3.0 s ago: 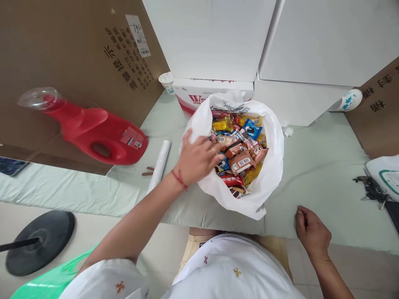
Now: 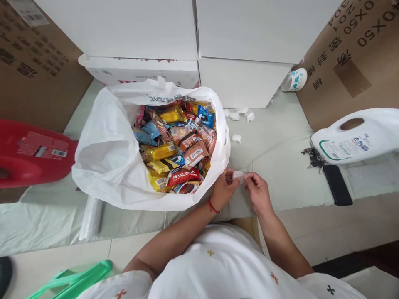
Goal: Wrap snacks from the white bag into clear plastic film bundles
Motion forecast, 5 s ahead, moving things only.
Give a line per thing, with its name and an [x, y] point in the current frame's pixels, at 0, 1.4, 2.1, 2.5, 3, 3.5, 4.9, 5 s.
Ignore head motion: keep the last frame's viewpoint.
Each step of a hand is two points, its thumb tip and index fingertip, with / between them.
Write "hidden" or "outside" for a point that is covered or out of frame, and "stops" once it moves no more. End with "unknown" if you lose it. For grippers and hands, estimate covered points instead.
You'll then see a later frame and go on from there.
sheet of clear plastic film: [239, 176] [242, 180] [246, 186] [248, 189] [257, 191] [243, 187] [239, 196] [239, 196]
left hand: [242, 177]/[236, 174] [243, 180]/[239, 177] [249, 184]/[242, 180] [252, 191]/[250, 183] [219, 206]/[219, 208] [248, 182]/[242, 186] [238, 174]/[236, 176] [238, 174]/[237, 176]
right hand: [245, 175]/[245, 181] [250, 179]/[249, 182] [253, 175]/[250, 177] [255, 182]/[252, 183] [287, 164]/[287, 166] [269, 166]/[269, 165] [256, 166]/[257, 163] [256, 166]/[254, 165]

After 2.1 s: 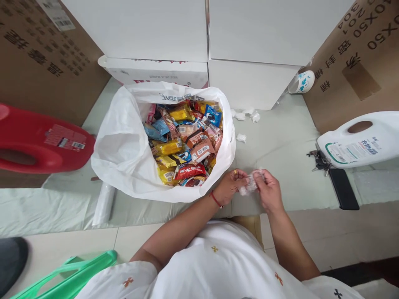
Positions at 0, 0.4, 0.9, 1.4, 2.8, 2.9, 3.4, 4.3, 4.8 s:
sheet of clear plastic film: [249, 184] [251, 186] [259, 188] [245, 183] [240, 192] [241, 192] [240, 191] [246, 184] [250, 182]
left hand: [252, 181]/[245, 178] [254, 188]/[252, 181] [221, 202]/[222, 204] [251, 179]/[245, 183] [241, 173]/[239, 174] [241, 172]/[241, 174] [255, 167]/[249, 170] [252, 175]/[250, 180] [255, 172]/[248, 176]
right hand: [256, 173]/[253, 175] [257, 180]/[255, 181] [290, 164]/[290, 166] [272, 165]/[272, 165] [260, 165]/[260, 163] [259, 166]/[257, 165] [267, 164]/[264, 162] [251, 177]/[250, 180] [266, 170]/[262, 168]

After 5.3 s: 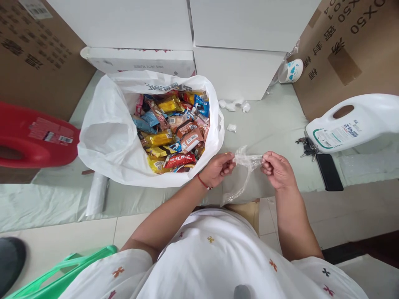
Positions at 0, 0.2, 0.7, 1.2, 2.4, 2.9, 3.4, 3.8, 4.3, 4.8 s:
sheet of clear plastic film: [246, 169] [244, 168] [248, 165] [250, 163] [261, 153] [272, 143] [271, 152] [262, 152] [258, 154] [254, 153]
left hand: [235, 155]/[231, 161] [232, 154]/[231, 168] [240, 162]/[232, 168] [236, 157]/[236, 168] [236, 142]/[236, 150] [251, 150]/[254, 155] [250, 145]/[247, 150] [240, 139]/[249, 151] [246, 151]/[243, 157] [232, 157]/[228, 161]
right hand: [262, 156]/[265, 162] [262, 153]/[265, 159] [268, 150]/[266, 156] [264, 158]/[261, 163] [282, 146]/[281, 151] [290, 140]/[290, 146] [293, 144]/[294, 150] [284, 142]/[284, 149] [279, 147]/[279, 152] [290, 141]/[281, 146]

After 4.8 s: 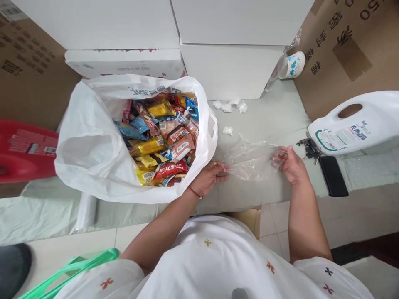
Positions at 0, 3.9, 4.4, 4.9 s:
sheet of clear plastic film: [251, 159] [260, 166] [255, 156] [255, 156]
right hand: [290, 145]/[280, 150] [275, 137]/[275, 140] [265, 127]/[267, 129] [263, 126]/[265, 127]

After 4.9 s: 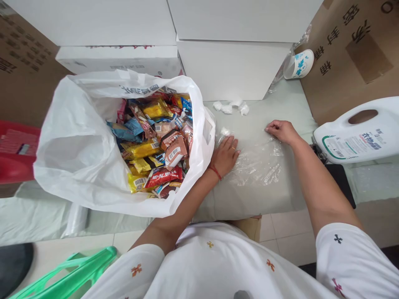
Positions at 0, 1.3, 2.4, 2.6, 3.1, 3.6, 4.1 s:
sheet of clear plastic film: [256, 161] [253, 162] [255, 167] [254, 171] [262, 170] [258, 169] [258, 160]
left hand: [239, 152]/[239, 143] [239, 159]/[236, 144] [242, 157]/[237, 143] [241, 160]/[238, 146] [243, 170]/[237, 148] [243, 174]/[237, 148] [238, 144]/[238, 136]
right hand: [266, 130]/[268, 131] [260, 194]/[257, 191] [229, 198]/[226, 191] [257, 167]/[260, 154] [316, 150]/[315, 150] [263, 137]/[261, 130] [235, 191]/[229, 178]

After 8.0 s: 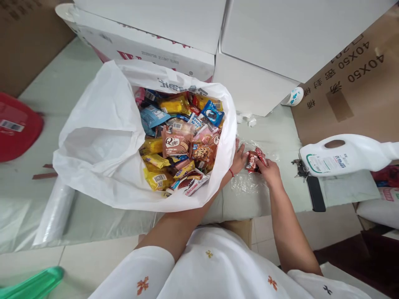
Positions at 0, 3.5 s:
red snack packet: [254, 159] [266, 163]
right hand: [254, 158]/[257, 164] [246, 179]/[245, 175]

